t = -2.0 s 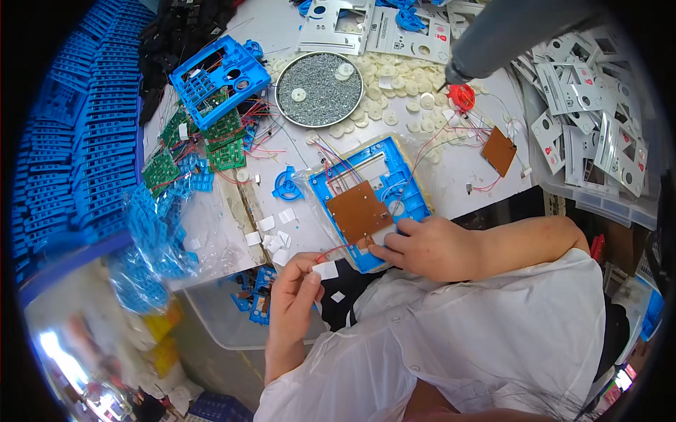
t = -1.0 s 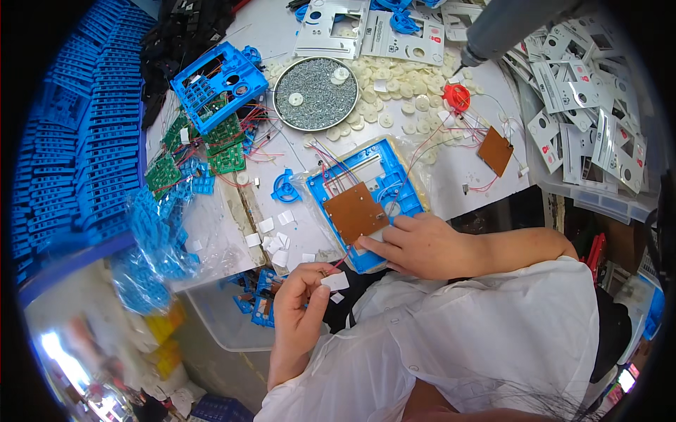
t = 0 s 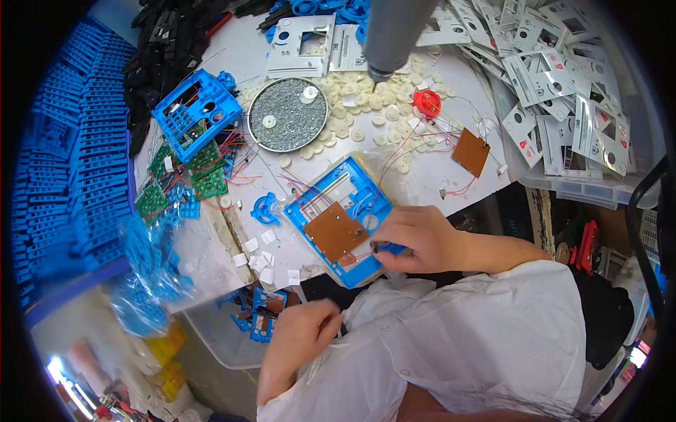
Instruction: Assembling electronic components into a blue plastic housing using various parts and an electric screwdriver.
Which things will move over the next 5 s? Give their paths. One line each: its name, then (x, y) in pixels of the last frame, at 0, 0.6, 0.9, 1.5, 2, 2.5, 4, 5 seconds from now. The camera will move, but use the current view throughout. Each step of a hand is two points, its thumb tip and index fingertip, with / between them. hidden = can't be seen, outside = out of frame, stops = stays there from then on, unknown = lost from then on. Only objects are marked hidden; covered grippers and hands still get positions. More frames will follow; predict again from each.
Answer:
blue plastic housing with brown circuit board: (344, 222) (341, 212) (344, 217) (344, 218) (346, 215) (343, 214) (346, 207) (344, 218)
left hand: (333, 319)/(333, 316) (376, 252)/(376, 245) (355, 264)/(351, 248) (348, 287)/(347, 264) (382, 270)/(389, 253) (376, 275)/(391, 257) (363, 237)/(366, 227) (362, 249)/(350, 220)
right hand: (380, 254)/(378, 244) (391, 250)/(380, 242) (385, 235)/(379, 225) (408, 260)/(402, 260) (411, 255)/(408, 239) (400, 255)/(412, 237) (415, 221)/(407, 207) (342, 206)/(338, 197)

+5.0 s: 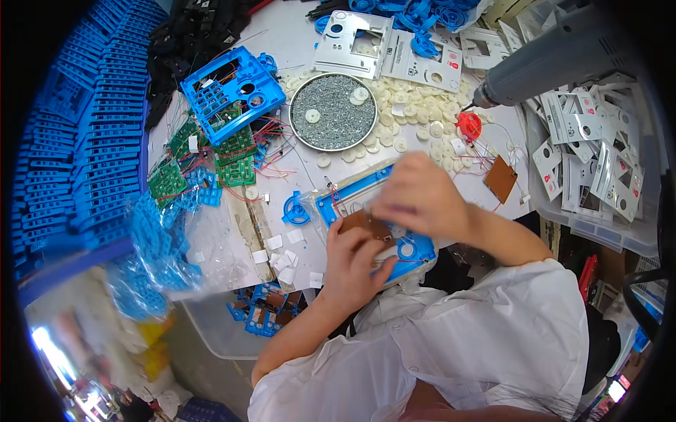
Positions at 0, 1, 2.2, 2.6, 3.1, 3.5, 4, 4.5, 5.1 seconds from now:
left hand: (389, 259)/(385, 229) (368, 236)/(365, 220) (373, 269)/(368, 228) (370, 250)/(366, 214) (369, 229)/(376, 209) (366, 234)/(375, 217) (335, 224)/(324, 227) (330, 187)/(322, 187) (334, 202)/(330, 199)
right hand: (382, 215)/(381, 206) (374, 188)/(380, 182) (390, 208)/(392, 201) (400, 228)/(396, 219) (394, 213)/(390, 207) (388, 210)/(389, 204) (394, 218)/(392, 210) (405, 234)/(390, 216) (375, 220)/(369, 204)

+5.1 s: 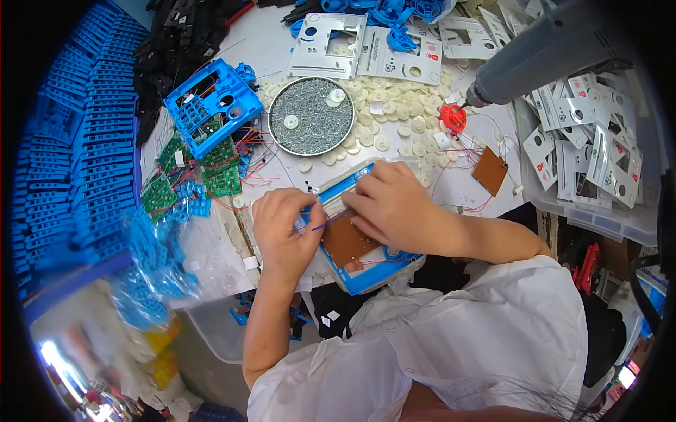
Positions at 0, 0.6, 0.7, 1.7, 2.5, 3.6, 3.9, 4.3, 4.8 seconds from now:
blue plastic housing with brown circuit board: (359, 230) (356, 226) (361, 221) (348, 211) (359, 237) (355, 229) (354, 228) (356, 228) (360, 233)
left hand: (317, 206)/(312, 204) (338, 207)/(334, 205) (348, 206)/(347, 201) (365, 236)/(365, 222) (354, 203)/(349, 200) (318, 203)/(313, 202) (310, 196)/(301, 193) (326, 211)/(323, 204) (336, 221)/(334, 216)
right hand: (361, 222)/(352, 206) (355, 254)/(341, 242) (355, 267)/(338, 253) (406, 266)/(399, 253) (378, 231)/(369, 217) (381, 234)/(366, 213) (381, 229)/(365, 209) (378, 224)/(364, 207) (369, 219)/(342, 201)

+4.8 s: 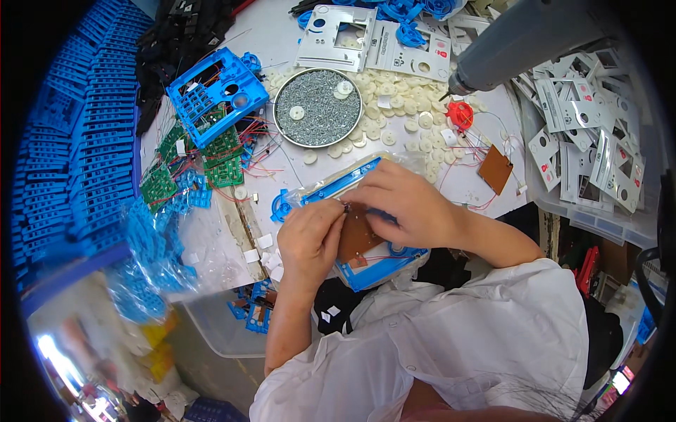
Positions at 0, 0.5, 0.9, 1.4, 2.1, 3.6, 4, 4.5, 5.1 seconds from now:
long black plastic module: hidden hidden hidden (350, 139) (368, 214) (357, 239) stops
left hand: (341, 214)/(339, 208) (354, 231)/(354, 223) (367, 234)/(366, 223) (351, 225)/(348, 220) (316, 223)/(314, 219) (324, 231)/(323, 225) (320, 232)/(322, 231) (321, 237)/(319, 236) (345, 256)/(332, 221)
right hand: (375, 213)/(348, 194) (265, 47)/(260, 31) outside (367, 128)/(354, 104) (338, 204)/(338, 187) (372, 239)/(346, 213) (370, 243)/(343, 217) (364, 246)/(345, 223) (362, 253)/(350, 227)

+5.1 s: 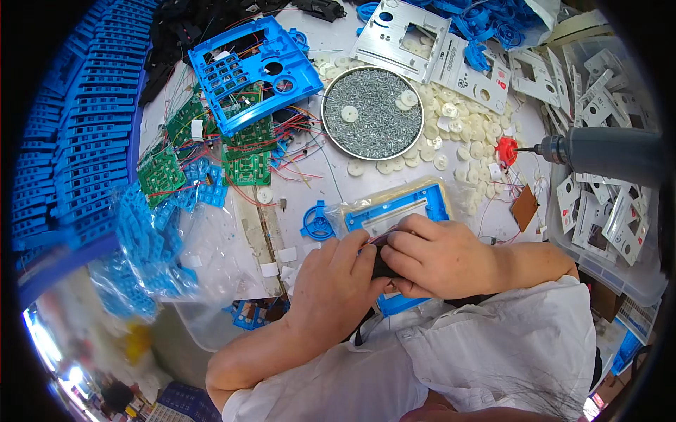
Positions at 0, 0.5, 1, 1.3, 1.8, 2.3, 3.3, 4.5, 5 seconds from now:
long black plastic module: (384, 264) (386, 263) (393, 260) (391, 259) (387, 256) (395, 251) (387, 254) (394, 254) (397, 255)
gray electric screwdriver: (613, 153) (613, 153) (613, 153) (613, 153) (604, 103) (593, 308) (548, 312) (543, 312) (559, 325)
left hand: (381, 283)/(373, 245) (381, 282)/(379, 243) (379, 280)/(380, 237) (365, 135)/(358, 127) (376, 111)/(362, 119) (397, 279)/(398, 275) (384, 275)/(374, 250) (388, 275)/(379, 253) (390, 261)/(385, 250)
right hand: (399, 281)/(393, 255) (401, 281)/(395, 251) (408, 281)/(391, 229) (414, 282)/(399, 227) (566, 102)/(589, 40) (507, 361)/(525, 323) (443, 323)/(445, 298) (435, 319)/(429, 287) (461, 348)/(457, 315)

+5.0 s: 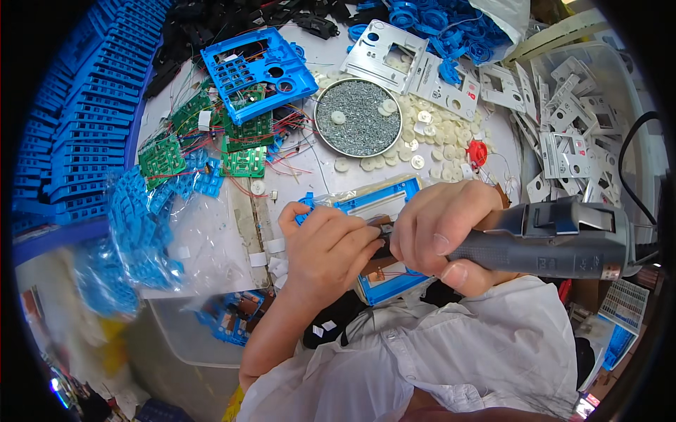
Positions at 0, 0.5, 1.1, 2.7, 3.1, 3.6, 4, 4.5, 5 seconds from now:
long black plastic module: (380, 246) (377, 242) (372, 249) (365, 200) (353, 204) (379, 200) (378, 209) (372, 207) (371, 206)
gray electric screwdriver: (533, 238) (541, 245) (527, 239) (586, 140) stops
left hand: (375, 246)/(370, 232) (367, 253)/(365, 244) (368, 270)/(357, 242) (355, 227)/(342, 209) (334, 219)/(330, 205) (352, 246)/(357, 232) (352, 248)/(359, 236) (350, 245)/(356, 220) (349, 245)/(357, 215)
right hand: (451, 283)/(443, 243) (447, 297)/(445, 257) (441, 277)/(431, 241) (457, 228)/(512, 163) (388, 214)/(380, 202) (411, 205)/(390, 182) (404, 206)/(389, 193) (406, 212)/(387, 191) (410, 212)/(394, 194)

